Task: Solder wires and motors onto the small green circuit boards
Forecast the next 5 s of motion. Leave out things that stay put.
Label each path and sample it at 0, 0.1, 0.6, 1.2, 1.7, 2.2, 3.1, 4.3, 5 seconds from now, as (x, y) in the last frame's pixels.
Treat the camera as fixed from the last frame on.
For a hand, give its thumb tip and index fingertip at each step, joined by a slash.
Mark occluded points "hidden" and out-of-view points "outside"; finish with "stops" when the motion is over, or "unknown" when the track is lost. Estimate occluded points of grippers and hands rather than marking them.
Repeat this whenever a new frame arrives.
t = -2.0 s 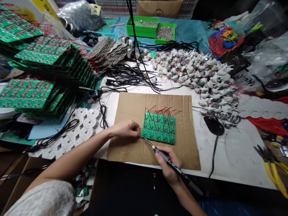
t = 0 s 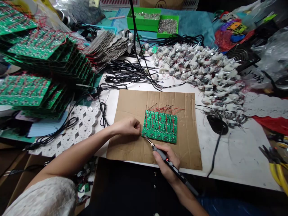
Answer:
grey soldering iron: (169, 162) (169, 162) (172, 163) (174, 163) (191, 156) (196, 154) (199, 162) (173, 153) (170, 157)
black power cord: hidden hidden hidden hidden hidden (121, 77) hidden (114, 109) (114, 109)
left hand: (138, 133)/(137, 134) (138, 133)/(137, 134) (138, 133)/(136, 134) (137, 133)/(136, 134) (145, 136)/(143, 133) (145, 77)/(146, 79) unknown
right hand: (155, 150)/(154, 146) (155, 150)/(154, 146) (158, 150)/(158, 146) (161, 150)/(160, 147) (181, 147)/(182, 142) (187, 146)/(190, 141) (184, 148)/(186, 143) (161, 142)/(160, 139) (159, 146)/(159, 141)

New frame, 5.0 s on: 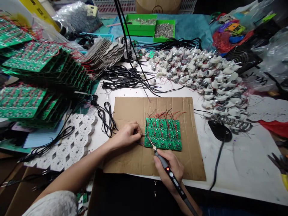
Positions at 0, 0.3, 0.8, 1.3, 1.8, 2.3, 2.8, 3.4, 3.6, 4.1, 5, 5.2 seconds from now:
grey soldering iron: (168, 170) (167, 170) (168, 172) (169, 170) (169, 169) (168, 168) (166, 167) (171, 169) (171, 169) (171, 169) (193, 166) (194, 168)
black power cord: hidden hidden hidden hidden hidden hidden hidden hidden hidden hidden (117, 81) (108, 81)
left hand: (139, 134)/(139, 136) (139, 134)/(139, 136) (139, 133)/(138, 136) (138, 134)/(138, 136) (139, 134)/(139, 136) (140, 132)/(140, 134) (140, 133)/(141, 134) (140, 132)/(140, 134) (140, 132)/(140, 134) (140, 132)/(140, 134) (143, 86)/(142, 89) (98, 51)/(103, 53)
right hand: (156, 156)/(157, 152) (155, 155)/(154, 151) (157, 156)/(156, 152) (157, 156)/(158, 151) (157, 155)/(157, 151) (156, 154)/(156, 149) (155, 153)/(155, 149) (159, 156)/(160, 150) (159, 156)/(160, 150) (159, 156)/(160, 150) (183, 154)/(183, 149) (182, 154)/(183, 149)

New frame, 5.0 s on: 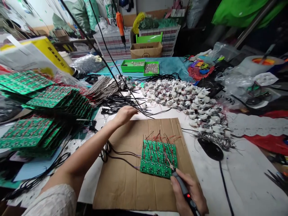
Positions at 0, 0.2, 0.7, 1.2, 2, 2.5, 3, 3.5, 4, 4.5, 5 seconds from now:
grey soldering iron: (184, 190) (186, 192) (180, 192) (170, 186) (167, 181) (164, 180) (158, 183) (157, 183) (156, 182) stops
black power cord: (115, 108) (107, 110) (112, 129) (111, 131) (110, 130) (111, 131) stops
left hand: (136, 111)/(136, 113) (101, 91)/(104, 91) (138, 146)/(140, 145) (137, 146)/(139, 149) (136, 147)/(139, 148) (136, 147)/(139, 148) (137, 147)/(141, 149) stops
right hand: (173, 176)/(174, 171) (173, 177)/(174, 171) (167, 177)/(169, 170) (158, 171)/(159, 165) (155, 168)/(157, 163) (153, 168)/(155, 163) (150, 169)/(150, 164) (149, 169)/(149, 163) (148, 168)/(148, 164) stops

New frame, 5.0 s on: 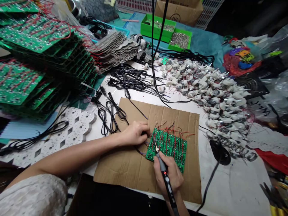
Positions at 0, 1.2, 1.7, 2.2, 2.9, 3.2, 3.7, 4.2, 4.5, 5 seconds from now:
grey soldering iron: (165, 174) (182, 189) (195, 206) outside outside outside (183, 215) (185, 214) (185, 213) (181, 210)
black power cord: (126, 88) (126, 88) (127, 88) (111, 117) (117, 142) (120, 143) (119, 142) (121, 143) (123, 144) (125, 145)
left hand: (145, 134)/(149, 137) (143, 134)/(148, 137) (143, 112)/(142, 111) (140, 118)/(131, 114) (148, 155)/(146, 158) stops
right hand: (156, 156)/(158, 154) (171, 169)/(176, 166) (182, 179)/(188, 177) (193, 188)/(200, 187) (173, 193)/(175, 188) (170, 190)/(171, 186) (168, 189)/(169, 186) (171, 190)/(172, 184) (171, 189)/(171, 184) (168, 188)/(169, 183)

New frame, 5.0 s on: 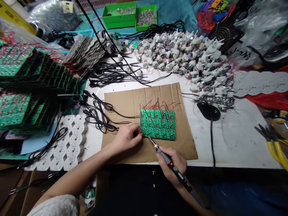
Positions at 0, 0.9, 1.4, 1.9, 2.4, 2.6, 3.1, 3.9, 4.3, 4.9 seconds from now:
grey soldering iron: (172, 165) (173, 166) (175, 166) (185, 165) (185, 164) (181, 166) (189, 168) (176, 155) (174, 152) (174, 153)
black power cord: hidden hidden (108, 80) (103, 75) (99, 72) (82, 99) (110, 110) stops
right hand: (159, 153)/(159, 149) (162, 153)/(162, 149) (164, 153)/(163, 149) (173, 152)/(172, 148) (172, 153)/(171, 148) (169, 152)/(168, 148) (174, 152)/(174, 147) (162, 141)/(161, 137) stops

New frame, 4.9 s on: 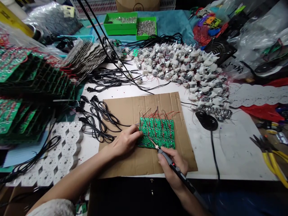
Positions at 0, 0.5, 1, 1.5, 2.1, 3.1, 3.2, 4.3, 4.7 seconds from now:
grey soldering iron: (175, 166) (174, 166) (168, 170) (172, 167) (173, 168) (170, 170) (169, 170) (173, 168) (173, 168)

